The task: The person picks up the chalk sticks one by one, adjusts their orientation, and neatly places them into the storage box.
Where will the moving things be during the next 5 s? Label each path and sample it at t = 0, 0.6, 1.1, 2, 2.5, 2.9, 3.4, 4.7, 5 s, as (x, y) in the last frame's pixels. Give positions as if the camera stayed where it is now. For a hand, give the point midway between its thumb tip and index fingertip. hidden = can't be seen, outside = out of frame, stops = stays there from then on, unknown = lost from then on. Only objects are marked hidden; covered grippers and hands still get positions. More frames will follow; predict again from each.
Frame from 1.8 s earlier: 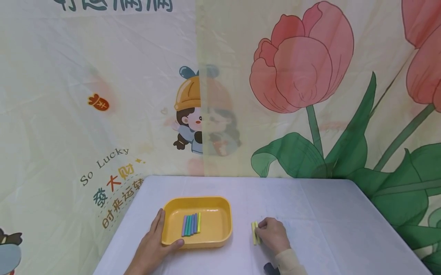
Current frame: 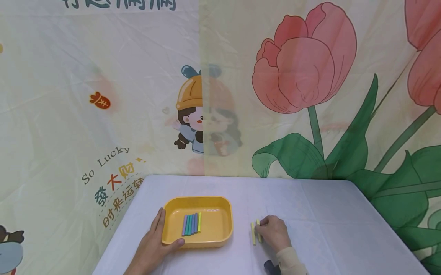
yellow chalk stick: (259, 231) (256, 226) (244, 221) (227, 214) (220, 213) (210, 211) (204, 214) (202, 222) (202, 221)
right hand: (259, 230) (255, 225) (244, 219) (227, 213) (218, 212) (209, 211) (203, 213) (201, 221) (202, 220)

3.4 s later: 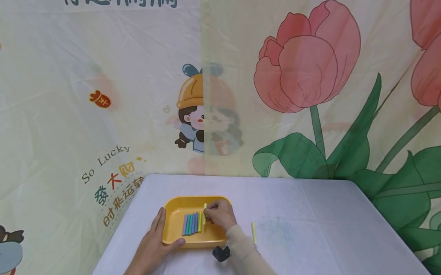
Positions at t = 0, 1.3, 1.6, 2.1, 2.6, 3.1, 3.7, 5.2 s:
right hand: (204, 213) (202, 221) (202, 220) (203, 216) (208, 215) (217, 218) (242, 221) (255, 237)

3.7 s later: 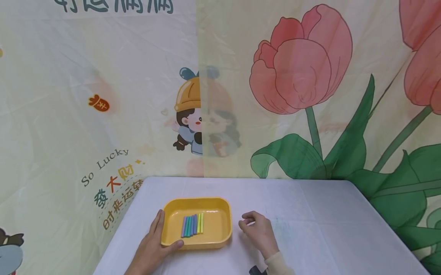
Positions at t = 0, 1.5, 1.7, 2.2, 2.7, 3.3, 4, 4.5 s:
yellow chalk stick: hidden (252, 234) (252, 234) (249, 233) (246, 225) (237, 218) (221, 209) (209, 208)
right hand: (240, 221) (253, 238) (253, 238) (250, 236) (246, 226) (236, 218) (219, 209) (207, 208)

